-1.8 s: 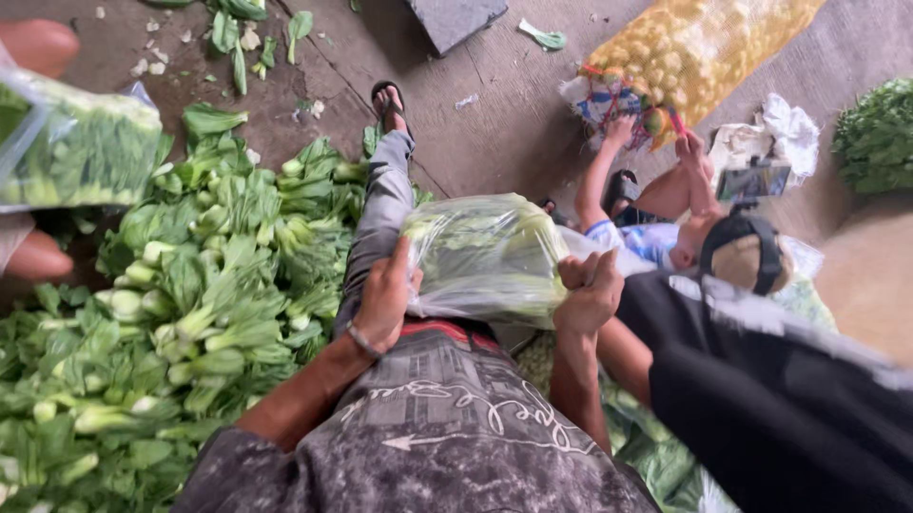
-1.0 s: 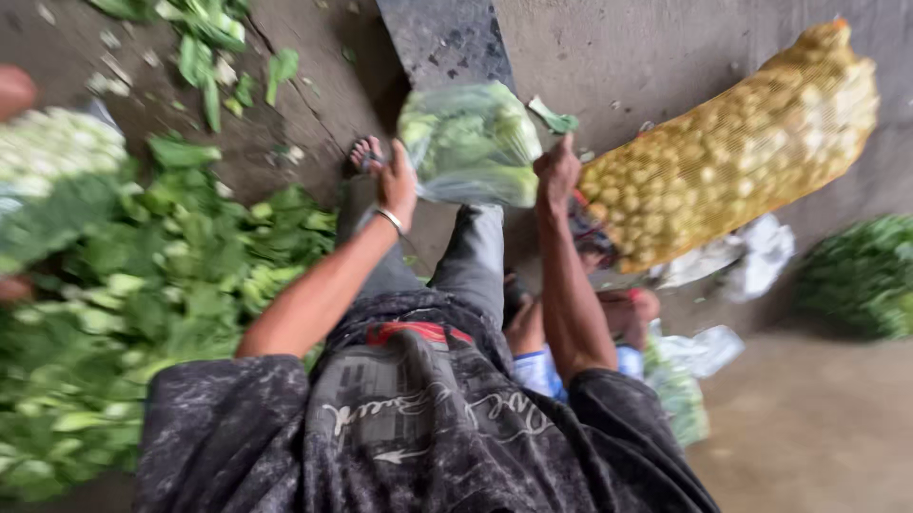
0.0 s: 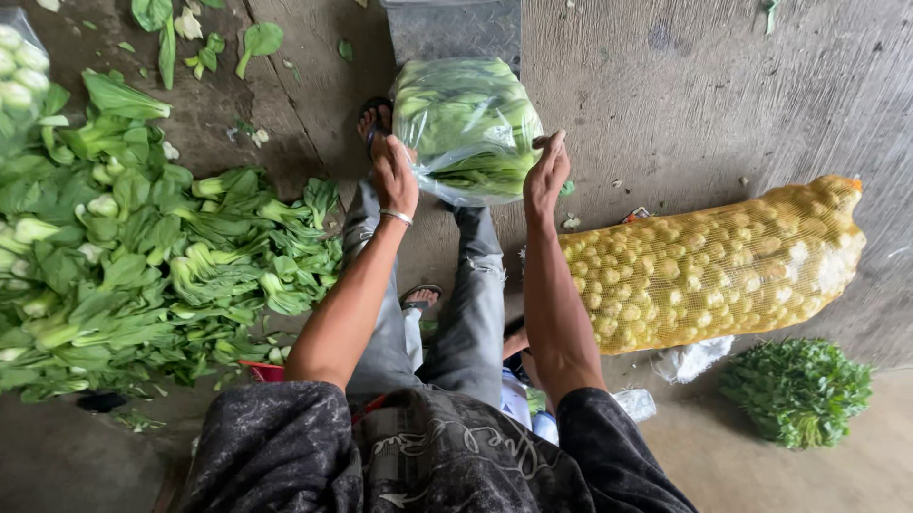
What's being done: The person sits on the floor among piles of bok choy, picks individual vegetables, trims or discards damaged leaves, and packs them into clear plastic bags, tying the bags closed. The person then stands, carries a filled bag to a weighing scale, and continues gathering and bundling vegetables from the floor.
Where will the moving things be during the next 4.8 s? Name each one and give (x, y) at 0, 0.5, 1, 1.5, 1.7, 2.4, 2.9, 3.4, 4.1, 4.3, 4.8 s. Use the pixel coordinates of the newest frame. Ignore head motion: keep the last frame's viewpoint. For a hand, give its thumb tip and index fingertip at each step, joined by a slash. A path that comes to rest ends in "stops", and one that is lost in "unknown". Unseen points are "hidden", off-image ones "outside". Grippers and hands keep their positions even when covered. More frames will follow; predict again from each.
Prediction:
clear plastic bag of bok choy: (465, 128) (465, 143) (465, 142) (467, 134) (471, 126) (462, 119) (475, 101) (485, 77) (508, 44) stops
left hand: (388, 108)/(403, 124) (408, 176)/(348, 148) (424, 179)/(378, 165) (430, 172)/(386, 145) (433, 160)/(401, 130) (417, 171)/(379, 133) (417, 117)/(383, 94) (424, 156)/(389, 112) (335, 302)/(325, 305) (315, 319)/(315, 326) (333, 276)/(342, 275)
right hand: (570, 105)/(537, 122) (539, 161)/(582, 142) (528, 177)/(590, 155) (544, 171)/(561, 164) (556, 154)/(563, 156) (561, 145)/(584, 97) (528, 81)/(552, 73) (456, 117)/(458, 60) (314, 153)/(303, 128) (243, 230)/(236, 219) (167, 237)/(148, 246)

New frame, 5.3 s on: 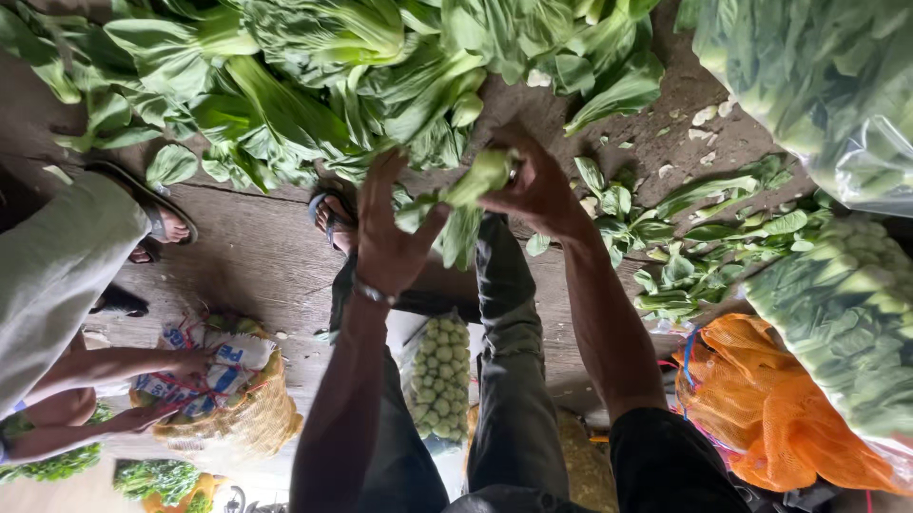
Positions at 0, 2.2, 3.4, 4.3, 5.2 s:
bunch of bok choy: (464, 200) (453, 326) (444, 339) (411, 296) (393, 289)
left hand: (449, 204)/(404, 153) (474, 326)/(465, 321) (469, 340)/(459, 341) (425, 295)/(408, 283) (409, 283)/(391, 282)
right hand: (480, 201)/(488, 138) outside (410, 8)/outside (459, 263)/(462, 232) outside

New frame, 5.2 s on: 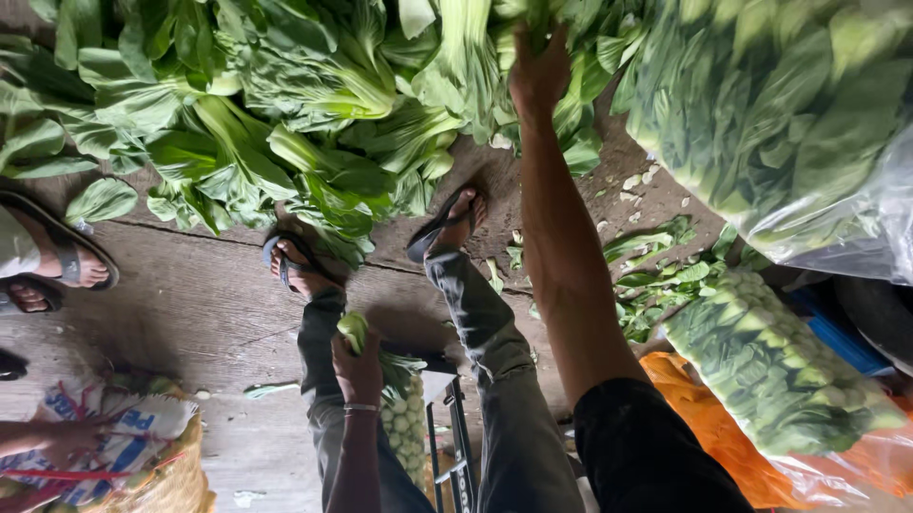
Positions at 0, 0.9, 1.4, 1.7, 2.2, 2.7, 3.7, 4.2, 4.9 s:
bunch of bok choy: (357, 336) (374, 347) (378, 336) (396, 297) (380, 327) (384, 359) (362, 356) (380, 331) (340, 377)
bok choy head: hidden (414, 103) (489, 149) (524, 294) hidden hidden hidden hidden hidden
bok choy head: hidden hidden hidden hidden hidden hidden (439, 189) (429, 348) hidden
left hand: (374, 330)/(354, 329) (395, 346)/(372, 342) (399, 334)/(377, 329) (411, 307)/(386, 277) (400, 330)/(366, 296) (399, 360)/(369, 339) (379, 353)/(341, 334) (403, 354)/(356, 304) (340, 389)/(326, 356)
right hand: (520, 10)/(557, 6) (395, 91)/(433, 66) (486, 183)/(532, 152) (522, 291)/(511, 243) (515, 135)/(535, 123) (365, 159)/(393, 149) (429, 191)/(452, 170) (420, 353)/(422, 302) (439, 162)/(444, 162)

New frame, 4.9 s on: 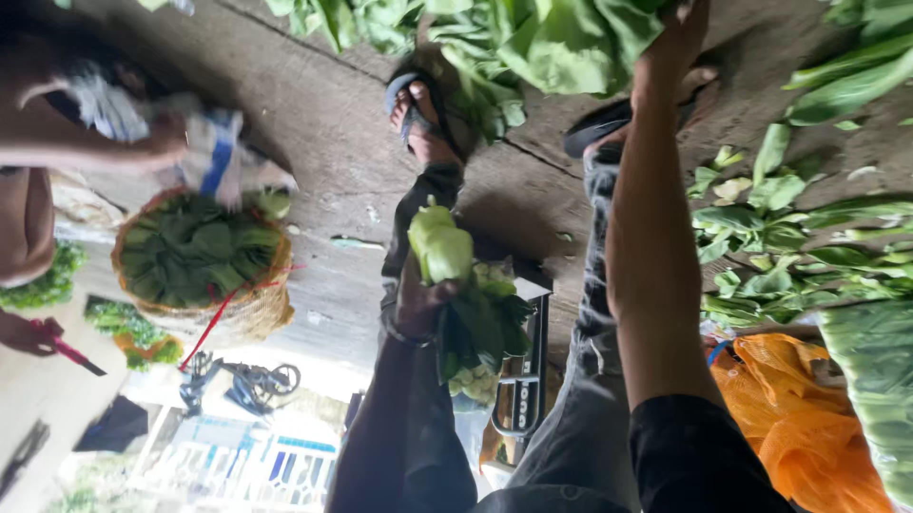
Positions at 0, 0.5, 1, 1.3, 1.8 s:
bunch of bok choy: (454, 271) (468, 286) (458, 297) (473, 246) (512, 320)
bok choy head: (592, 40) (579, 78) (669, 220) (622, 312) (580, 297)
left hand: (455, 287)/(440, 238) (467, 303)/(447, 250) (467, 309)/(440, 240) (522, 281)/(399, 212) (562, 371)/(433, 268)
right hand: outside (630, 35)/(640, 37) (735, 206)/(692, 168) (644, 349)/(618, 245) (577, 326)/(615, 301)

